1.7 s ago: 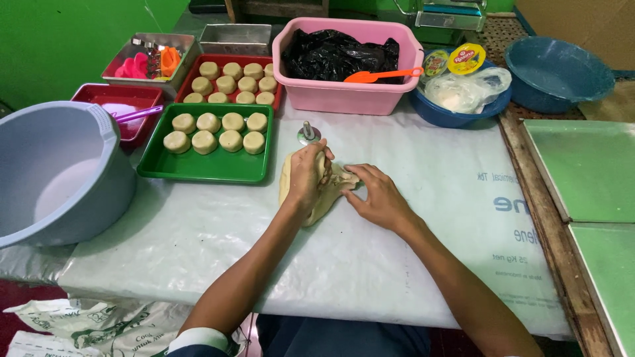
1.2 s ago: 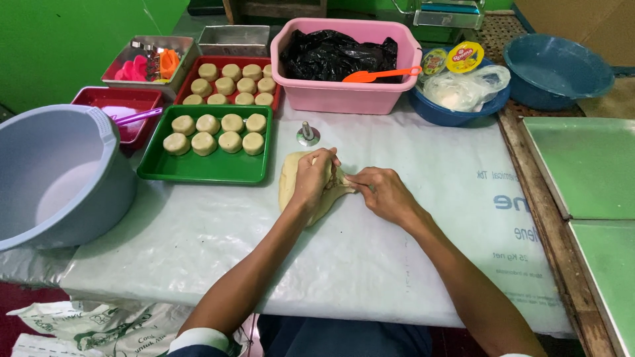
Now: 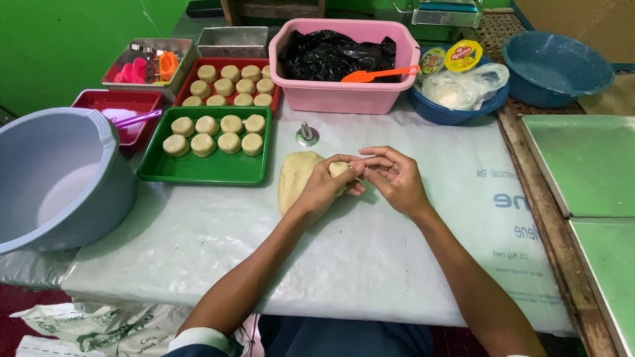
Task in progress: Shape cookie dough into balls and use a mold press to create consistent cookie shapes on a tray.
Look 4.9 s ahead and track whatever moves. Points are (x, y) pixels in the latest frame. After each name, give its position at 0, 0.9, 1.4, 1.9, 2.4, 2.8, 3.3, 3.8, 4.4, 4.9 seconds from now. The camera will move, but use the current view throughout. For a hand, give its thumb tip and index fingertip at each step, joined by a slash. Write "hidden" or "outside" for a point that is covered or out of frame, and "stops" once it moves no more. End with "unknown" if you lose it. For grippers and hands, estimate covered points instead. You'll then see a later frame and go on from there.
small ball of cookie dough: (338, 170) (325, 173) (327, 176) (367, 184) (393, 177) (379, 178) (336, 183) (331, 176) (338, 180) (344, 180)
left hand: (360, 168)/(360, 161) (342, 157)/(339, 182) (342, 160)/(329, 184) (327, 155)/(363, 152) (321, 148)/(351, 146) (340, 156)/(363, 152) (353, 165)/(362, 158) (346, 152)/(342, 191) (342, 153)/(346, 186) (351, 163)/(356, 182)
right hand: (364, 171)/(361, 150) (379, 161)/(373, 150) (371, 164)/(367, 155) (342, 187)/(346, 159) (369, 158)/(373, 178) (380, 159)/(374, 183) (338, 182)/(331, 156) (356, 173)/(356, 148) (357, 174)/(351, 162) (363, 167)/(353, 159)

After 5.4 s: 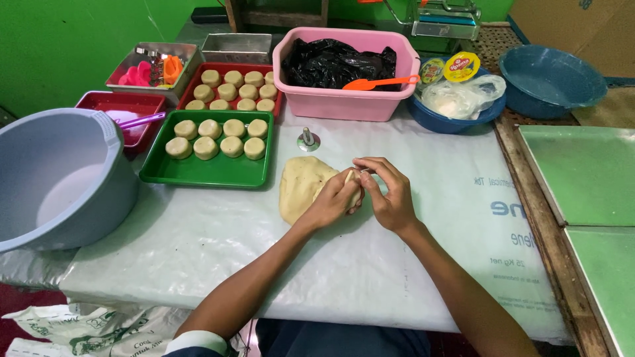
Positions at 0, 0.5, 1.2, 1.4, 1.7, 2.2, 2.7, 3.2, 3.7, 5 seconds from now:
small ball of cookie dough: (351, 186) (347, 185) (342, 182) (336, 177) (334, 177) (347, 187) (346, 189) (343, 182) (340, 183) (360, 183)
left hand: (357, 180)/(363, 187) (358, 191)/(352, 195) (353, 170)/(352, 190) (343, 171)/(350, 182) (339, 176)/(350, 175) (356, 174)/(357, 198) (351, 167)/(357, 189) (349, 181)/(359, 180) (353, 173)/(358, 187) (323, 153)/(359, 169)
right hand: (363, 171)/(354, 163) (353, 180)/(350, 175) (367, 166)/(363, 166) (364, 167)/(361, 162) (348, 180)/(347, 173) (363, 169)/(361, 163) (354, 177)/(354, 171) (363, 171)/(357, 160) (366, 170)/(359, 160) (344, 189)/(348, 159)

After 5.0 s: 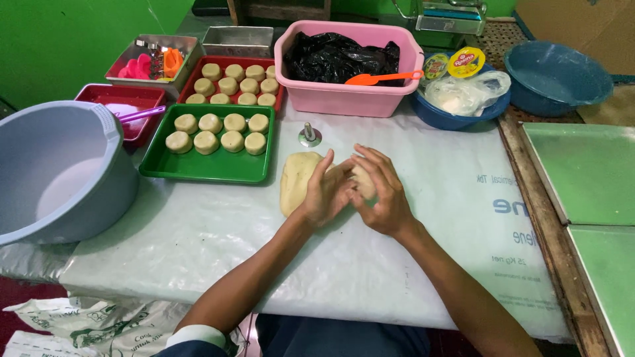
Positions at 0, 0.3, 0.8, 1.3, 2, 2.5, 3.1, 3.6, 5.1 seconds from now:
small ball of cookie dough: (363, 180) (378, 179) (391, 184) (341, 181) (334, 181) (335, 172) (340, 180) (338, 176) (324, 168)
left hand: (326, 150)/(362, 166) (323, 144)/(365, 149) (337, 153)/(369, 160) (339, 155)/(360, 151) (345, 152)/(352, 176) (357, 168)/(351, 169) (339, 158)/(350, 174) (344, 163)/(347, 181) (322, 146)/(336, 147)
right hand: (347, 187)/(350, 157) (359, 169)/(361, 151) (384, 158)/(381, 192) (339, 197)/(336, 171) (350, 185)/(359, 146) (355, 179)/(356, 155) (345, 187)/(343, 175) (348, 183)/(344, 182) (348, 177)/(346, 173)

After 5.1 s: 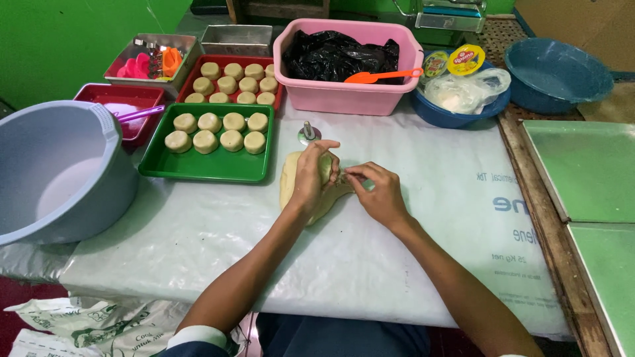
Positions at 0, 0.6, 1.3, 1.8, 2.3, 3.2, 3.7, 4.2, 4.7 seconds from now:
small ball of cookie dough: (324, 167) (323, 165) (330, 166) (337, 171) (336, 170) (366, 182) (368, 183) (351, 195) (307, 157)
left hand: (322, 144)/(337, 145) (335, 142)/(340, 172) (349, 151)/(346, 169) (346, 167)/(354, 149) (342, 164)/(356, 153) (327, 151)/(377, 177) (334, 153)/(361, 147) (365, 181)/(374, 188) (324, 135)/(331, 145)
right hand: (348, 175)/(346, 171) (349, 186)/(345, 183) (357, 177)/(352, 166) (361, 173)/(356, 160) (362, 169)/(360, 153) (366, 171)/(357, 181) (372, 160)/(359, 173) (346, 183)/(351, 136) (351, 185)/(349, 169)

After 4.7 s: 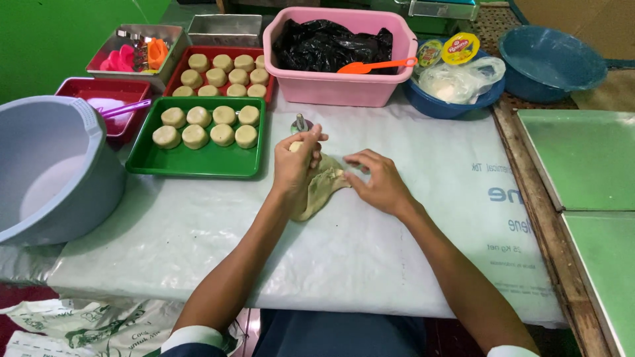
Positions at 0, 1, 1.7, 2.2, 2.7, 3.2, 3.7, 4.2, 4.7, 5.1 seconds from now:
small ball of cookie dough: (300, 150) (323, 156) (334, 166) (333, 165) (325, 164) (356, 175) (405, 167) (354, 172) (338, 169) (337, 165)
left hand: (317, 127)/(324, 137) (344, 146)/(345, 150) (344, 157)/(353, 141) (357, 150)/(358, 164) (326, 129)/(326, 170) (321, 141)/(372, 152) (345, 146)/(374, 152) (337, 146)/(354, 140) (351, 170)/(375, 151) (359, 159)/(362, 144)
right hand: (345, 178)/(343, 162) (356, 161)/(355, 151) (379, 148)/(374, 139) (373, 151)/(359, 151) (362, 157)/(351, 164) (333, 183)/(338, 147) (375, 147)/(390, 180) (349, 184)/(344, 158) (334, 182)/(359, 127) (351, 175)/(371, 124)

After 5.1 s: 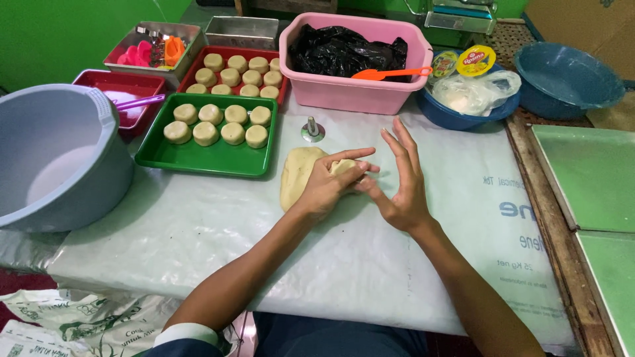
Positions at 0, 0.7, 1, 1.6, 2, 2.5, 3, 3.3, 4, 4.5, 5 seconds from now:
small ball of cookie dough: (344, 170) (341, 176) (339, 173) (361, 176) (400, 184) (356, 201) (336, 190) (388, 190) (381, 189) (401, 197) (385, 189)
left hand: (366, 165)/(370, 150) (354, 147)/(349, 191) (357, 149)/(349, 193) (340, 147)/(368, 166) (348, 153)/(374, 156) (365, 209)/(366, 163) (304, 156)/(305, 111) (389, 219)/(386, 139) (382, 215)/(379, 129) (414, 257)/(406, 156) (403, 210)/(373, 136)
right hand: (358, 180)/(380, 131) (369, 173)/(367, 150) (367, 174)/(362, 154) (357, 185)/(353, 157) (414, 158)/(388, 182) (338, 205)/(345, 164) (355, 208)/(337, 149) (415, 144)/(389, 109) (394, 151)/(382, 126) (448, 150)/(421, 105) (437, 169)/(413, 115)

